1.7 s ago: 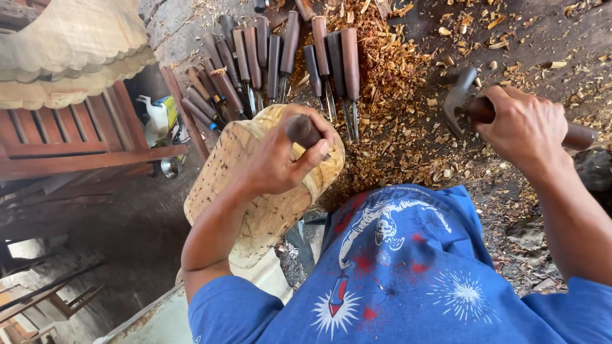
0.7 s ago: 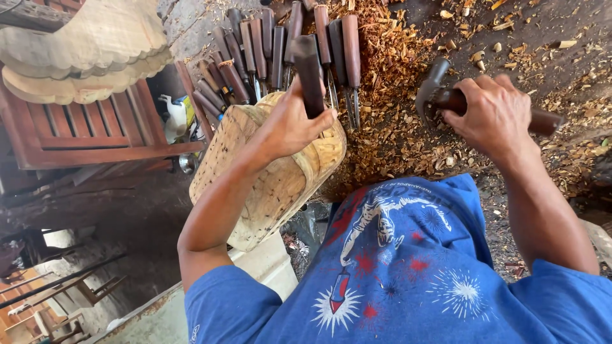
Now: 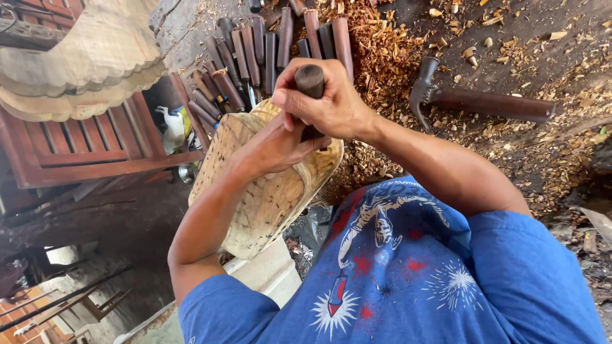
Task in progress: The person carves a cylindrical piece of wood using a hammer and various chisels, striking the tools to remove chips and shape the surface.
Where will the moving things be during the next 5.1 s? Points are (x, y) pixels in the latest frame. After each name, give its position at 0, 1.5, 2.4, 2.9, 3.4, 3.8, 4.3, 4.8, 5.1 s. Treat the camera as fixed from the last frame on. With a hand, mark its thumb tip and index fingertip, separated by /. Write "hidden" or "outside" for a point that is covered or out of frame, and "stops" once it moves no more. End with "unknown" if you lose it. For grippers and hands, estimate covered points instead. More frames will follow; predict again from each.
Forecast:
claw hammer with wooden handle: (481, 103) (481, 103) (481, 103) (481, 103) (481, 103) (481, 103) (470, 105) (463, 145) (452, 202)
chisel with dark wooden handle: (312, 110) (316, 112) (334, 122) (305, 99) (332, 121) (287, 110) (360, 191) (352, 213) (347, 202)
left hand: (327, 140)/(319, 120) (328, 138)/(318, 120) (329, 140)/(326, 120) (323, 127)/(318, 87) (329, 139)/(324, 125) (308, 141)/(308, 124) (366, 207)/(368, 170) (378, 226)/(364, 225) (366, 206)/(356, 211)
right hand: (277, 96)/(273, 94) outside/(308, 4) (308, 48)/(330, 72) outside/(376, 22) (382, 5)/(331, 21) (383, 81)/(367, 74) (416, 116)/(424, 86) (440, 152)/(455, 130) (444, 211)/(436, 192)

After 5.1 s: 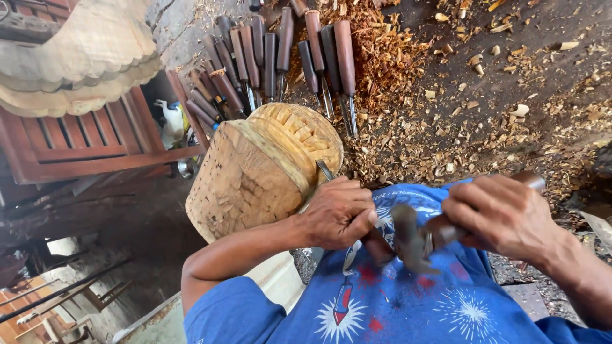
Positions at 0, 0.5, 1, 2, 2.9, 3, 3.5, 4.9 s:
claw hammer with wooden handle: (464, 218) (448, 237) (440, 242) (433, 198) (500, 139) stops
chisel with dark wooden handle: (354, 212) (350, 214) (347, 214) (289, 140) (322, 144) (320, 143) hidden (260, 143)
left hand: (373, 218)/(362, 221) (362, 214)/(354, 215) (363, 221)/(357, 218) (294, 150)/(305, 142) (346, 138)/(339, 130) (344, 141)/(336, 131) (338, 150)/(331, 129) (258, 134)/(243, 132)
right hand: (453, 223)/(446, 204) (426, 239)/(430, 229) (422, 241)/(420, 232) (419, 190)/(413, 184) (391, 143)/(396, 105) (372, 156)/(371, 112) (298, 244)/(287, 166) (436, 122)/(447, 102)

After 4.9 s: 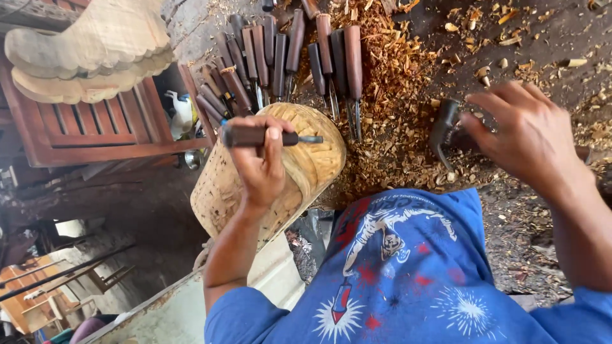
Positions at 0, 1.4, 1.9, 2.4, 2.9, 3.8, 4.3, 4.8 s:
claw hammer with wooden handle: (507, 144) (244, 147) (278, 111) (298, 117) (279, 116) (290, 96) (306, 102) (312, 96)
chisel with dark wooden handle: (274, 138) hidden hidden hidden hidden hidden hidden (287, 146)
left hand: (273, 128)/(257, 125) (299, 158)/(285, 150) (301, 156)/(289, 147) (302, 151)/(292, 140) (291, 150)/(280, 139) (297, 151)/(282, 140) (294, 145)/(282, 135) (288, 147)/(283, 136)
right hand: (455, 123)/(468, 102) (243, 165)/(235, 148) (261, 144)/(258, 127) (281, 135)/(275, 117) (266, 144)/(260, 120) (272, 130)/(267, 111) (269, 125)/(269, 111) (283, 123)/(284, 105)

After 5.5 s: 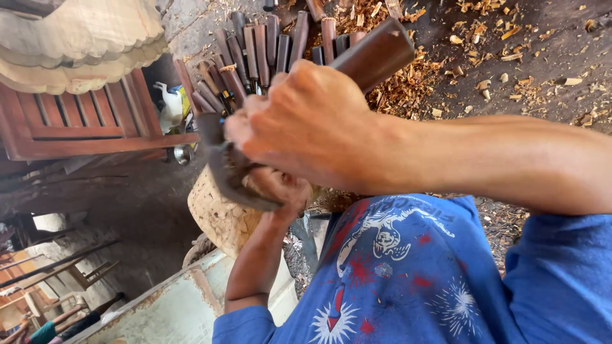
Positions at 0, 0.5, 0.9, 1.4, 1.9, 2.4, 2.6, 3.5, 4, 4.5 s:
claw hammer with wooden handle: (306, 110) (330, 99) (325, 104) (314, 110) (351, 100) (333, 114) (286, 132) (334, 125) (348, 112) (360, 110)
left hand: (293, 154)/(292, 147) (305, 149)/(305, 148) (302, 145)/(304, 147) (302, 142)/(298, 140) (298, 137)/(294, 127) (294, 146)/(263, 141) (299, 150)/(274, 142) (314, 155)/(302, 150) (312, 153)/(306, 150) (281, 135)/(251, 119)
right hand: (269, 138)/(263, 117) (286, 132)/(283, 112) (288, 125)/(288, 110) (286, 126)/(282, 109) (319, 121)/(315, 98) (300, 132)/(299, 114) (260, 161)/(249, 129) (289, 140)/(284, 122) (308, 138)/(305, 122) (325, 120)/(323, 106)

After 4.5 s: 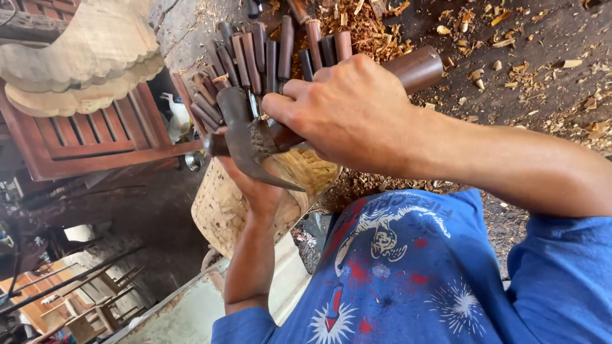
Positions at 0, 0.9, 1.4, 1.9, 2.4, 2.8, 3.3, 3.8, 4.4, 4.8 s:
claw hammer with wooden handle: (330, 110) (323, 105) (469, 124) (427, 123) (240, 166) (228, 149) (287, 116) (264, 136) (305, 111) (304, 114)
chisel with dark wooden handle: (258, 147) (279, 149) (223, 149) (254, 147) hidden hidden hidden hidden hidden hidden
left hand: (267, 142)/(236, 129) (264, 138)/(257, 131) (187, 143)/(175, 132) (258, 139)/(240, 140) (300, 150)/(301, 137) (294, 157)/(282, 142) (270, 146)/(260, 132) (280, 157)/(264, 141) (297, 154)/(273, 138) (285, 146)/(259, 132)
right hand: (297, 123)/(293, 109) (302, 124)/(292, 106) (433, 131)/(444, 117) (393, 131)/(393, 114) (233, 192)/(213, 166) (236, 162)/(219, 145) (263, 140)/(258, 127) (250, 163)/(237, 138) (273, 139)/(267, 126) (278, 139)/(267, 123)

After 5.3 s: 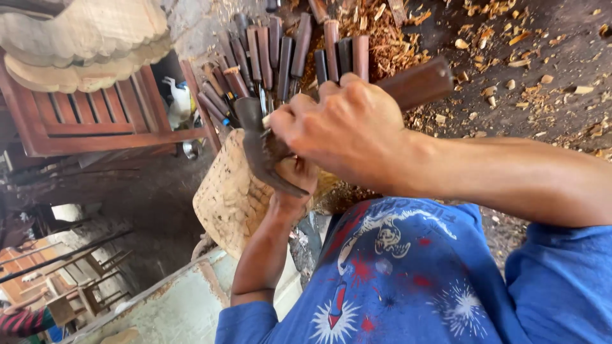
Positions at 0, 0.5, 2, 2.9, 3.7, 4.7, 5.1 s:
claw hammer with wooden handle: (344, 117) (318, 133) (448, 115) (541, 148) stops
chisel with dark wooden handle: hidden hidden (246, 151) (364, 110) (365, 120) (379, 109) (345, 81)
left hand: (315, 140)/(289, 123) (312, 140)/(281, 126) (228, 144)/(209, 140) (389, 109)/(387, 94) (398, 133)/(398, 113) (414, 110)/(418, 73) (370, 65)/(368, 52)
right hand: (298, 137)/(290, 119) (282, 156)/(269, 131) (414, 124)/(413, 109) (423, 118)/(431, 92) (366, 70)/(341, 77) (455, 32)/(410, 53) (470, 31)/(424, 53)

